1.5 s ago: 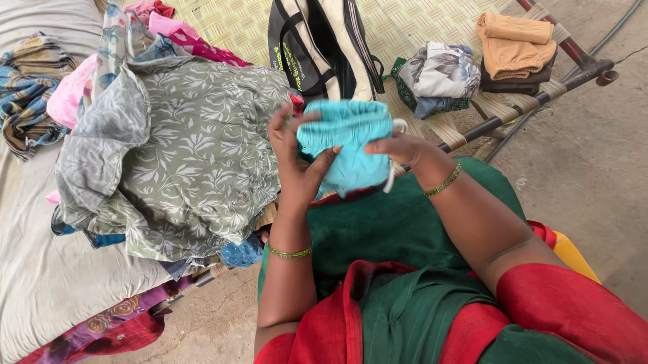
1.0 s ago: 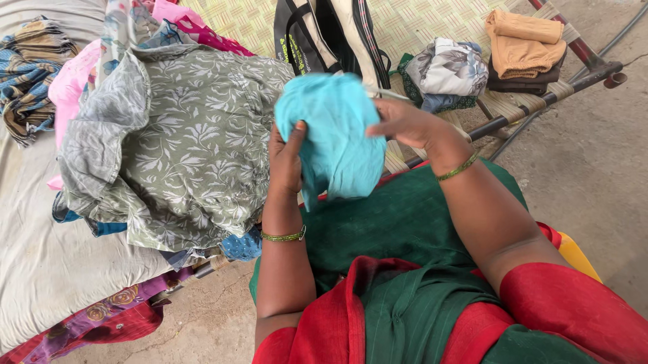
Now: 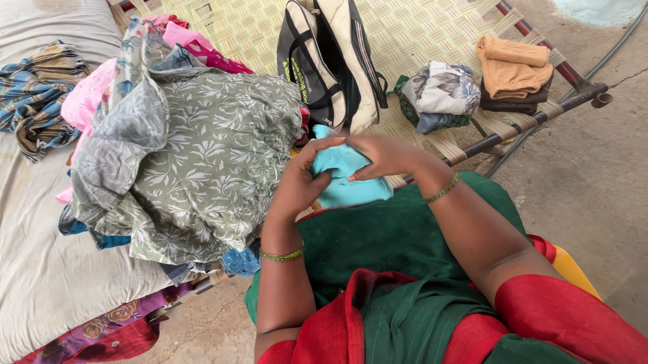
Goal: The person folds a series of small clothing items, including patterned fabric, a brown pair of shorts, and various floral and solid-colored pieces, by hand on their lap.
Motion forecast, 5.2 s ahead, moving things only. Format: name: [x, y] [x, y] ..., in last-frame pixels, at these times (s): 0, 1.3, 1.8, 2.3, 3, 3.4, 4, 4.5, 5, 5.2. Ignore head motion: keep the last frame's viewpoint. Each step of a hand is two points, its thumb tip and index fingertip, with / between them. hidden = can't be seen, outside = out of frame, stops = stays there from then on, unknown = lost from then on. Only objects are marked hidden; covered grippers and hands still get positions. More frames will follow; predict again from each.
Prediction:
turquoise drawstring shorts: [346, 174] [456, 33] hidden hidden [524, 50] stops
green leaf-print garment: [192, 162] [192, 162] [192, 162] [192, 162] [192, 162] [192, 162] [220, 140] [378, 125] [352, 148] [323, 144]
left hand: [328, 172]/[332, 138] [400, 176]/[390, 130] [386, 156]/[377, 119] [384, 156]/[378, 118] [372, 161]/[365, 129] [241, 108]/[207, 99] [195, 178]/[150, 166] [362, 149]/[315, 101] [321, 137]/[319, 129] [289, 132]/[287, 126]
right hand: [351, 181]/[339, 140] [452, 43]/[439, 51] [528, 41]/[529, 37] [557, 61]/[551, 55] [476, 69]/[479, 61] [361, 132]/[358, 104] [337, 167]/[326, 142] [432, 103]/[415, 86] [385, 129]/[347, 117] [366, 144]/[349, 124]

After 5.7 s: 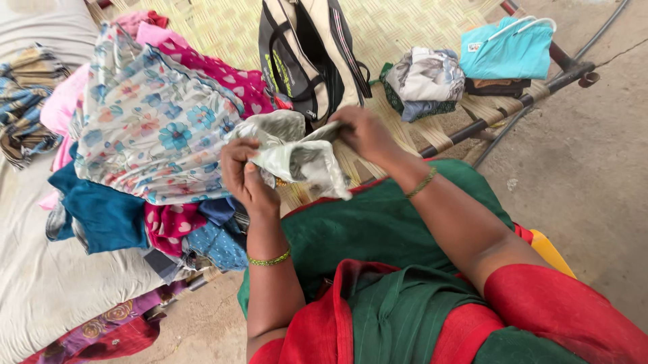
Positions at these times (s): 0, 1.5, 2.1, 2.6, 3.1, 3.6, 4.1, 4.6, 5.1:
green leaf-print garment: [294, 154] [323, 154] [342, 147] [311, 158] [300, 156] [307, 164] [317, 151] [320, 163] [311, 121]
left hand: [250, 161]/[256, 155] [291, 152]/[311, 119] [321, 156]/[312, 140] [270, 142]/[273, 139] [283, 144]/[280, 134] [297, 149]/[286, 142] [290, 158]/[285, 149] [292, 145]/[267, 119] [265, 146]/[260, 123]
right hand: [339, 133]/[332, 121] [354, 133]/[351, 122] [347, 140]/[348, 106] [340, 127]/[344, 102] [320, 158]/[309, 144] [310, 178]/[299, 148] [337, 146]/[326, 128] [333, 128]/[329, 131] [342, 115]/[352, 101]

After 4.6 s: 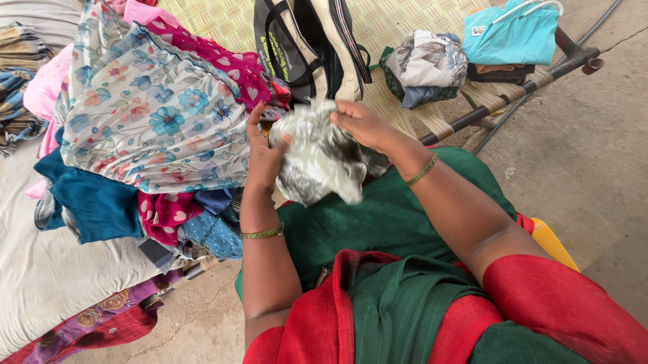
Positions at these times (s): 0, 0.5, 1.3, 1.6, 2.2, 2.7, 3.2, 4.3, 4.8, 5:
green leaf-print garment: [318, 152] [309, 109] [334, 110] [325, 127] [329, 149] [319, 120] [317, 123] [321, 113] [325, 128] [335, 118]
left hand: [289, 133]/[263, 107] [262, 134]/[256, 111] [264, 130]/[251, 125] [281, 131]/[271, 116] [322, 172]/[315, 132] [285, 150]/[275, 135] [263, 123]/[256, 116] [302, 123]/[296, 132] [273, 122]/[267, 125] [272, 122]/[270, 125]
right hand: [331, 116]/[327, 119] [340, 103]/[350, 88] [374, 68]/[372, 58] [341, 109]/[333, 100] [345, 113]/[332, 106] [351, 96]/[337, 89] [340, 114]/[334, 94] [335, 140]/[327, 126] [342, 126]/[332, 121] [354, 84]/[343, 88]

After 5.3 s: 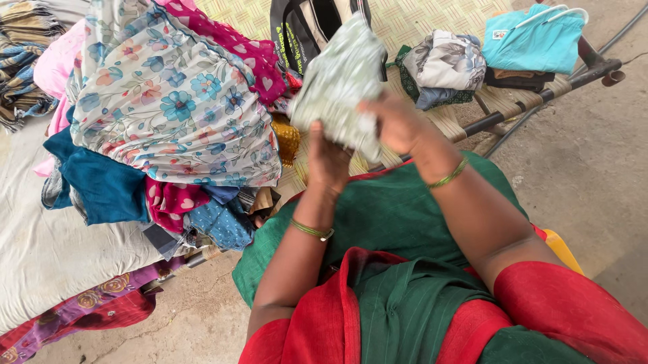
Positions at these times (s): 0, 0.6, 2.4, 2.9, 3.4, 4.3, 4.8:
green leaf-print garment: [340, 89] [340, 101] [379, 116] [554, 17] [518, 12] [459, 57] [459, 57]
white floral dress with teal bodice: [165, 104] [165, 104] [165, 104] [165, 104] [165, 104] [179, 115] [236, 94]
left hand: [315, 122]/[328, 109] [308, 124]/[322, 108] [348, 131]/[357, 105] [335, 116]/[332, 96] [327, 115]/[321, 98] [178, 147]/[147, 167] [289, 117]/[273, 100]
right hand: [365, 104]/[348, 91] [360, 99]/[380, 56] [376, 107]/[378, 96] [550, 46]/[545, 16] [512, 30]/[512, 24] [397, 103]/[392, 72] [342, 148]/[347, 92]

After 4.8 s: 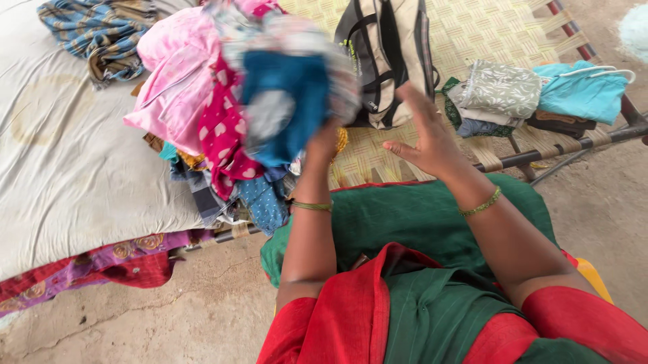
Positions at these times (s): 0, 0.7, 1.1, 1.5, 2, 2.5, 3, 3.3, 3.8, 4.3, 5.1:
white floral dress with teal bodice: [289, 86] [392, 148] [379, 145] [387, 107] [394, 133] [385, 108] [399, 130] [359, 133] [369, 142] [386, 116] [394, 128]
left hand: [335, 113]/[324, 95] [360, 149]/[361, 131] [334, 119]/[340, 125] [329, 126]/[326, 110] [359, 126]/[346, 97] [400, 157]/[390, 111] [388, 153]/[385, 134] [359, 123]/[354, 115] [353, 126]/[361, 111] [381, 135]/[340, 94] [384, 135]/[359, 105]
right hand: [385, 143]/[401, 93] [419, 107]/[418, 96] [422, 102]/[433, 97] [442, 115]/[429, 85] [430, 112]/[433, 76] [404, 121]/[426, 69] [432, 92]/[433, 77] [391, 127]/[411, 78] [392, 146]/[392, 109] [414, 113]/[419, 97] [410, 114]/[405, 106]

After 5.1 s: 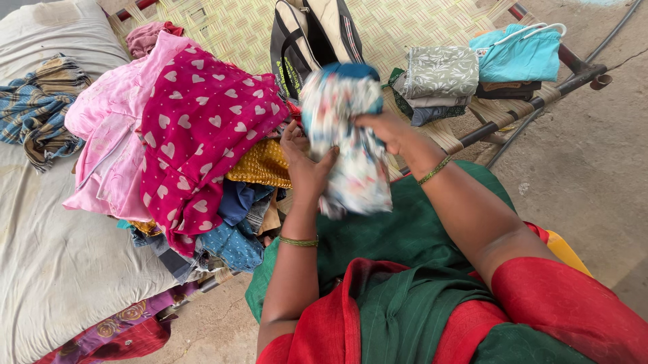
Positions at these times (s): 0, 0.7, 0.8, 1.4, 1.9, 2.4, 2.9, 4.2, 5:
white floral dress with teal bodice: [346, 136] [322, 136] [320, 148] [346, 121] [376, 137] [407, 140] [395, 129] [374, 164] [374, 164]
magenta heart-print garment: [200, 131] [200, 131] [200, 131] [200, 131] [200, 131] [200, 131] [200, 131] [272, 150] [340, 145]
left hand: [334, 150]/[302, 127] [266, 153]/[302, 135] [285, 155]/[309, 142] [325, 142]/[317, 134] [378, 146]/[369, 136] [362, 147]/[365, 144] [368, 146]/[350, 128] [306, 168]/[291, 151] [262, 158]/[287, 131]
right hand: [355, 121]/[350, 113] [343, 143]/[332, 135] [342, 147]/[335, 136] [359, 120]/[351, 100] [384, 130]/[391, 100] [368, 159]/[362, 125] [377, 151]/[368, 112] [367, 139]/[347, 97] [388, 101]/[361, 96]

